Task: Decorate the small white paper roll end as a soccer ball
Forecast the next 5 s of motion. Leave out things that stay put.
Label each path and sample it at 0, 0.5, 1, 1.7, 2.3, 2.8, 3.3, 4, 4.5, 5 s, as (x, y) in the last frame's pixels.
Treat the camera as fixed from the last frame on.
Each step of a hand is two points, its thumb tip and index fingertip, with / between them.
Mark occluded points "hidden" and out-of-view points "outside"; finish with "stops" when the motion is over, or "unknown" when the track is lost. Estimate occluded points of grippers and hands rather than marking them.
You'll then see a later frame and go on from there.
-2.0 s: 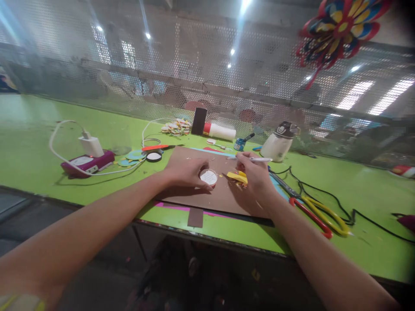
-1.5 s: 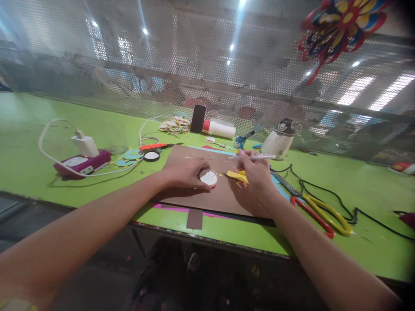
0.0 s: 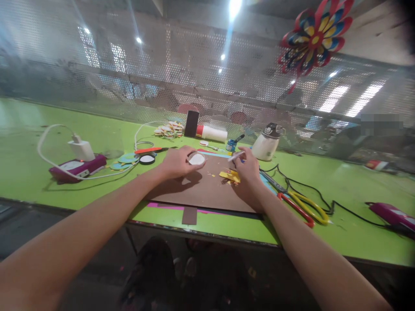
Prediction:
small white paper roll end: (196, 160) (183, 145) (186, 147) (178, 143) (202, 175) (201, 178) (202, 178) (206, 179) (204, 174) (203, 176)
thin white pen: (236, 156) (200, 163) (217, 169) (220, 165) (212, 163) (208, 164) (207, 160) stops
left hand: (203, 165)/(196, 158) (188, 147)/(180, 134) (189, 150)/(183, 134) (182, 145)/(175, 129) (205, 184)/(203, 176) (203, 188)/(203, 176) (203, 188)/(205, 174) (207, 189)/(211, 172) (205, 185)/(205, 171) (205, 186)/(206, 172)
right hand: (235, 158)/(235, 147) (197, 160)/(198, 155) (207, 172)/(207, 164) (209, 163)/(211, 157) (211, 162)/(212, 157) (205, 165)/(205, 159) (215, 155)/(215, 150) (243, 159)/(245, 156) (241, 167)/(244, 162) (240, 167)/(242, 162)

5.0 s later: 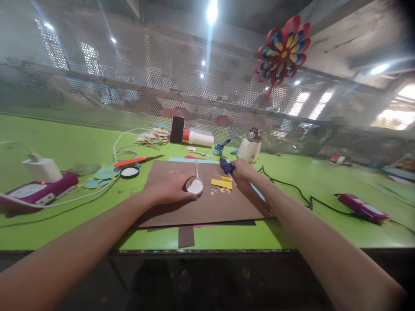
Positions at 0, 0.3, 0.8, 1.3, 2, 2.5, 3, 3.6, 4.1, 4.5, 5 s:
dark blue glue gun: (226, 167) (226, 167) (227, 165) (234, 160) (228, 168) stops
right hand: (229, 172)/(231, 167) (229, 172)/(231, 167) (228, 169)/(230, 164) (231, 162)/(234, 158) (228, 172)/(229, 167) (234, 160)/(236, 156) (226, 159)/(221, 158) (204, 181)/(197, 178) (205, 184)/(198, 177) (203, 183)/(199, 178) (216, 154)/(221, 169)

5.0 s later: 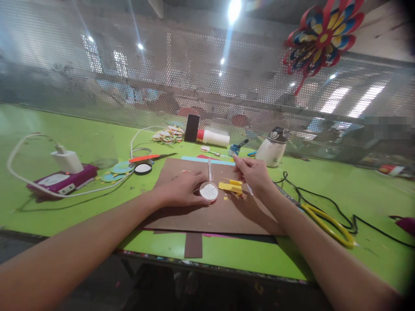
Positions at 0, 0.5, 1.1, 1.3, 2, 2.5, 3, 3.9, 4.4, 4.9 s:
right hand: (231, 155)/(236, 172) (230, 159)/(234, 168) (234, 157)/(236, 166) (236, 156)/(238, 164) (241, 153)/(241, 160) (240, 160)/(240, 156) (234, 160)/(235, 160) (237, 162)/(237, 160) (239, 162)/(240, 161) (244, 160)/(245, 159)

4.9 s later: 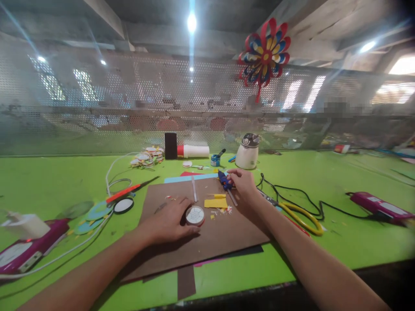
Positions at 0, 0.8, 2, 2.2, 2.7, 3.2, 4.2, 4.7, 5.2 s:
small blue paint jar: (215, 161) (215, 161) (215, 161) (215, 161) (217, 157) (207, 185) stops
blue and black marker: (220, 153) (220, 153) (220, 153) (220, 153) (224, 150) (215, 177) (210, 172) (211, 172) (217, 167)
right hand: (225, 171)/(226, 169) (225, 173)/(225, 175) (221, 155)/(224, 153) (216, 155)/(219, 153) (216, 152)/(219, 151) (206, 187)/(210, 171) (206, 171)/(214, 176) (205, 171)/(211, 177) (216, 160)/(223, 167)

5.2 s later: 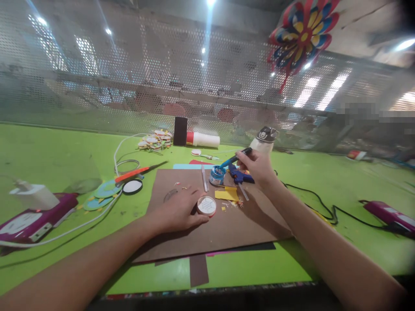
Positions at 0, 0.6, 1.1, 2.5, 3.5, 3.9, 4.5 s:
blue and black marker: (235, 158) (232, 172) (227, 184) (225, 188) stops
right hand: (234, 151)/(238, 159) (235, 160)/(240, 169) (229, 174)/(229, 182) (223, 184)/(224, 187) stops

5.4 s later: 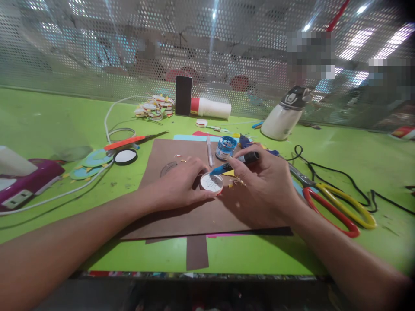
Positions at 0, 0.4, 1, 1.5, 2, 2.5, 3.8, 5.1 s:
blue and black marker: (233, 164) (241, 161) (244, 162) (237, 163) (238, 162) (233, 164) (230, 167) (235, 165)
right hand: (228, 160)/(232, 164) (236, 151)/(241, 164) (241, 149)/(242, 160) (232, 154)/(236, 162) (238, 157)/(237, 164) (232, 159)/(234, 166) (231, 164)/(229, 167) (234, 160)/(234, 168)

